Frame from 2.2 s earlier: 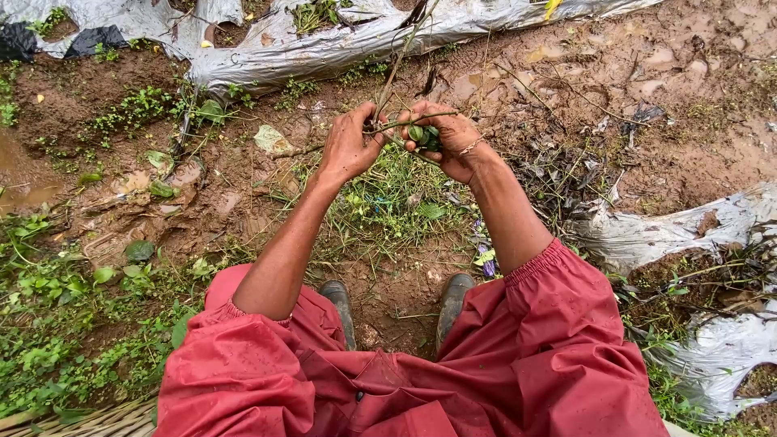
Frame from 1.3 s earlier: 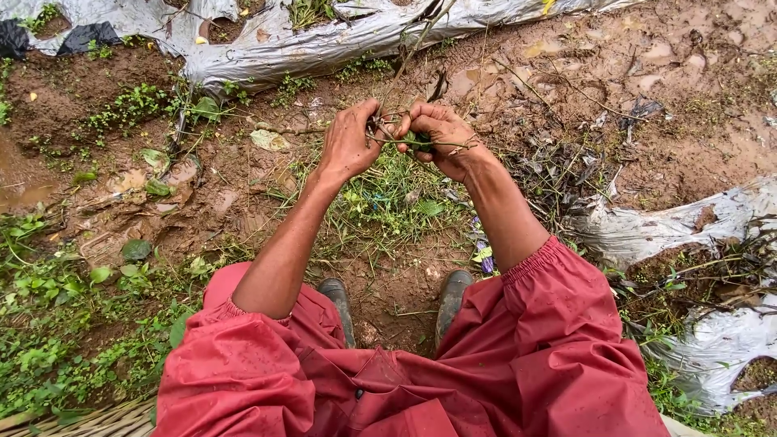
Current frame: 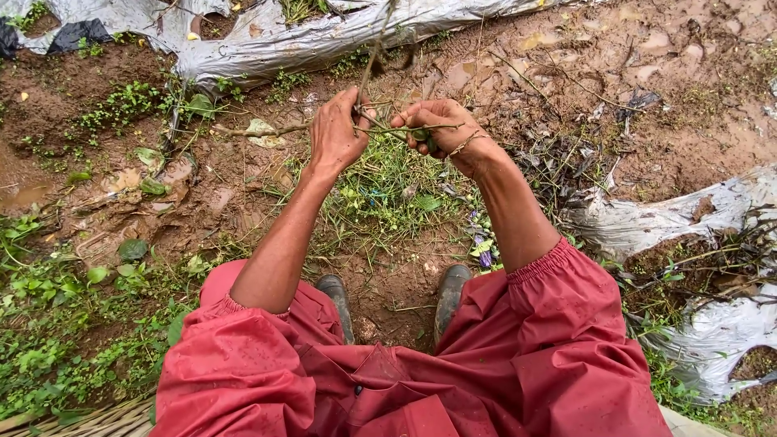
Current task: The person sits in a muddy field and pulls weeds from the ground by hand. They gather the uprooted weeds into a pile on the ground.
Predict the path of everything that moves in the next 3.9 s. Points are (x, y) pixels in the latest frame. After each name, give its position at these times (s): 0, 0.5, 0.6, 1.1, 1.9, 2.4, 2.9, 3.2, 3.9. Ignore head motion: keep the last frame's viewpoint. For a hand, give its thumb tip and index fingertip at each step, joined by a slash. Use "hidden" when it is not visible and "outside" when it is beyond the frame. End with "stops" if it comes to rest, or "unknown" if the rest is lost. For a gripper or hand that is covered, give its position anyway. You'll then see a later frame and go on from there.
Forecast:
branched plant stem: (359, 113) (378, 113) (385, 114) (368, 102) (417, 140) (413, 156) (415, 158) (411, 131) (329, 107)
handful of small green fruits: (422, 137) (433, 149) (439, 151) (458, 167) (533, 145) (529, 234) hidden hidden hidden
dark wilted leaf: (378, 61) (400, 73) (414, 77) (405, 82) (390, 89) (394, 87) (398, 84) (401, 82) (329, 20)
left hand: (362, 116)/(364, 113) (372, 121)/(384, 109) (379, 123)/(391, 111) (373, 106)/(377, 98) (432, 141)/(429, 135) (429, 156)/(422, 154) (429, 160)/(427, 157) (434, 133)/(430, 133) (346, 104)/(352, 105)
right hand: (409, 121)/(400, 124) (418, 125)/(414, 134) (422, 131)/(420, 138) (442, 144)/(434, 154) (526, 125)/(518, 127) (530, 223)/(529, 223) (533, 242)/(530, 232) (516, 157)/(513, 153) (389, 116)/(388, 114)

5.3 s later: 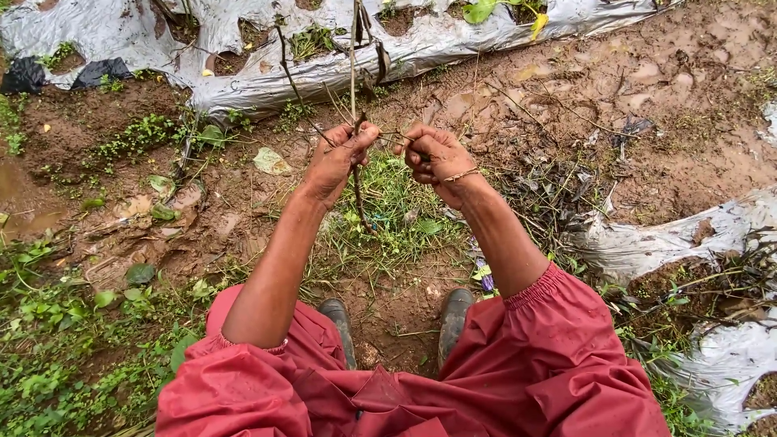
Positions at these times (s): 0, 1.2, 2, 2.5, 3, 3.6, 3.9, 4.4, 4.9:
branched plant stem: (356, 134) (408, 186) (394, 183) (353, 185) (321, 137) (294, 128) (287, 126) (275, 126) (290, 128)
dark wilted leaf: (380, 61) (446, 149) (460, 107) (413, 174) (453, 169) (456, 168) (475, 150) (446, 137) hidden
left hand: (375, 130)/(374, 131) (429, 195)/(429, 195) (419, 194)/(415, 197) (370, 201)/(369, 204) (336, 128)/(335, 128) (295, 116)/(301, 126) (300, 121)/(299, 129) (290, 118)/(290, 126) (305, 122)/(304, 129)
right hand: (412, 144)/(404, 139) (510, 236)/(514, 228) (492, 108)/(488, 110) (421, 106)/(423, 106) (441, 101)/(438, 122) (462, 103)/(454, 102) (508, 99)/(493, 105) (468, 119)/(484, 89) (436, 120)/(435, 118)

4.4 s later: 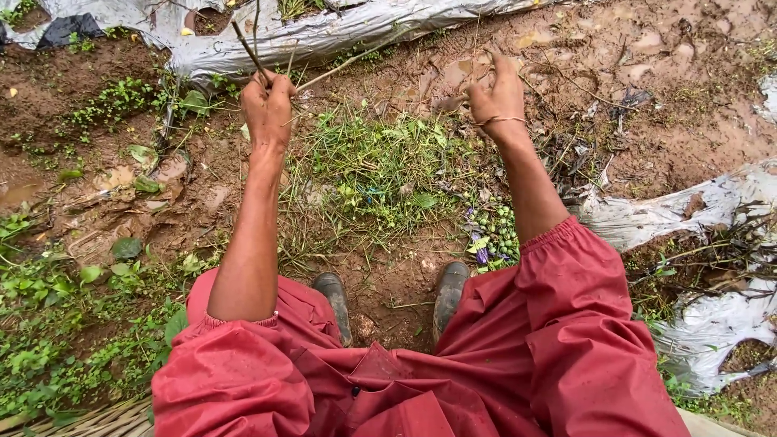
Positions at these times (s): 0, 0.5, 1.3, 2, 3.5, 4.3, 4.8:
branched plant stem: (270, 89) (286, 91) (297, 95) (300, 95) (313, 99) (322, 102) (329, 107)
left hand: (286, 80)/(286, 90) (302, 84)/(301, 93) (313, 92)/(310, 99) (314, 93)/(314, 100) (326, 96)/(327, 104) (339, 110)/(337, 111) (349, 113)/(347, 116)
right hand: (473, 85)/(490, 53) (441, 84)/(439, 83) (464, 86)/(444, 100) (418, 100)/(431, 96) (414, 91)/(418, 86) (406, 122)/(402, 121) (416, 119)/(396, 117)

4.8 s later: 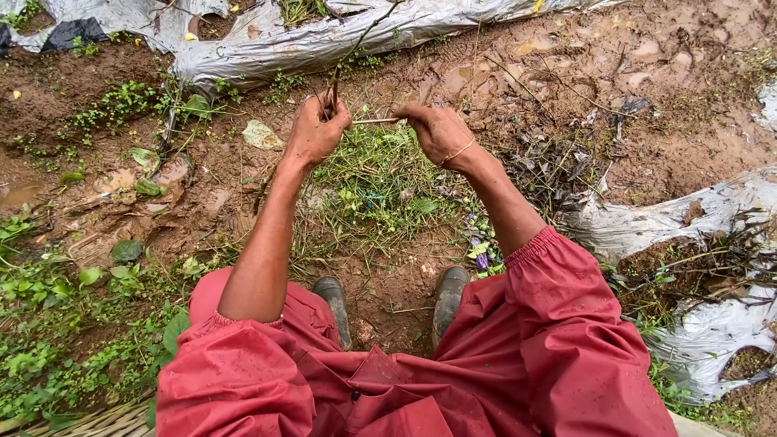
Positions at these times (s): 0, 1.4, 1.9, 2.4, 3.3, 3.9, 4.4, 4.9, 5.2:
branched plant stem: (330, 112) (334, 112) (340, 112) (342, 111) (342, 108) (353, 115) (358, 112) (364, 119) (357, 114)
left hand: (349, 118)/(348, 120) (353, 117)/(353, 121) (355, 117)/(353, 120) (360, 115)/(358, 117) (364, 105)/(355, 111) (376, 115)/(369, 118) (380, 107)/(367, 116) (382, 110)/(369, 120) (375, 102)/(364, 117)
right hand: (416, 124)/(396, 122) (394, 129)/(399, 127) (394, 127)/(398, 130) (396, 116)/(391, 120) (421, 107)/(423, 89) (385, 123)/(388, 122) (383, 124)/(394, 134) (383, 127)/(392, 132) (386, 119)/(389, 122)

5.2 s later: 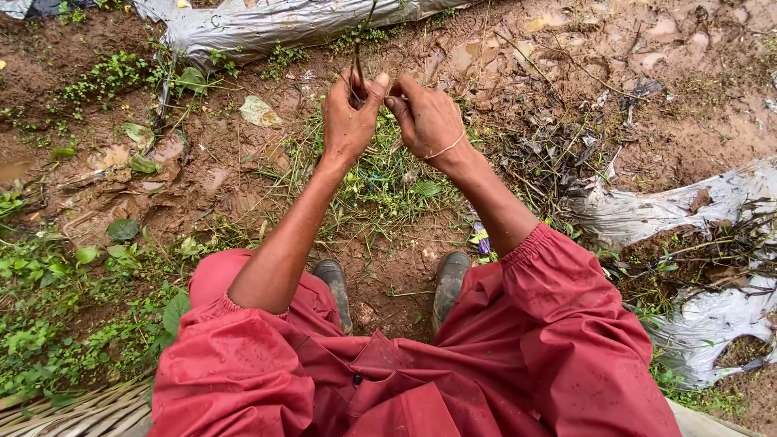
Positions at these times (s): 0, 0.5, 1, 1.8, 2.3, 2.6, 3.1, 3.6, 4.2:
branched plant stem: (361, 92) (361, 99) (359, 97) (370, 88) (371, 87) (371, 88) (366, 86) (368, 93) (379, 99)
left hand: (381, 80)/(368, 96) (380, 82)/(376, 108) (379, 77)/(369, 99) (388, 88)/(381, 86) (388, 87)/(381, 88) (391, 92)/(382, 96) (385, 86)/(379, 84) (395, 94)/(384, 87) (406, 107)/(392, 98)
right hand: (391, 98)/(395, 102) (392, 112)/(391, 123) (392, 97)/(394, 110) (387, 98)/(389, 96) (393, 98)/(395, 107) (400, 101)/(393, 109) (405, 94)/(393, 91) (412, 66)/(416, 15) (401, 102)/(404, 83)

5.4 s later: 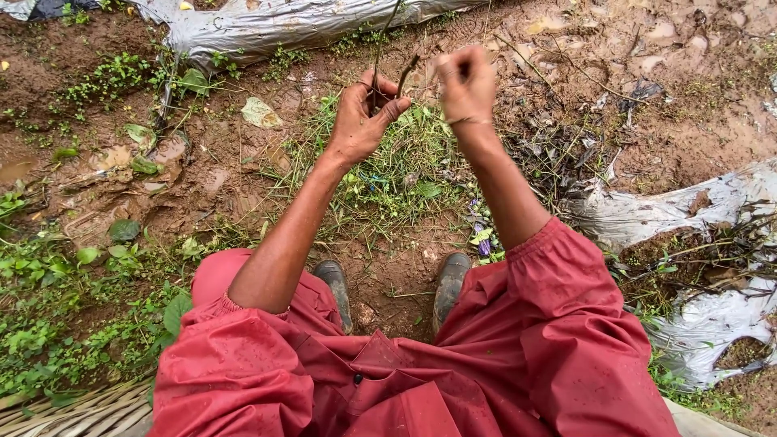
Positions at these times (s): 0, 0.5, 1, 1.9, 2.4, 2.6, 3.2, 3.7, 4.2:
branched plant stem: (378, 100) (363, 88) (363, 96) (367, 101) (375, 112) (372, 110) (371, 100) (371, 105) (362, 100)
left hand: (408, 100)/(397, 94) (382, 84)/(365, 79) (383, 94)/(366, 54) (370, 96)/(377, 82) (396, 90)/(382, 89) (387, 93)/(380, 89) (386, 84)/(385, 83) (393, 86)/(387, 87) (382, 79)/(379, 80)
right hand: (442, 53)/(446, 62) (439, 49)/(426, 71) (413, 99)/(416, 110) (411, 98)/(417, 105) (424, 95)/(420, 100) (421, 91)/(412, 96) (420, 72)/(409, 92) (466, 49)/(453, 62) (439, 52)/(427, 48)

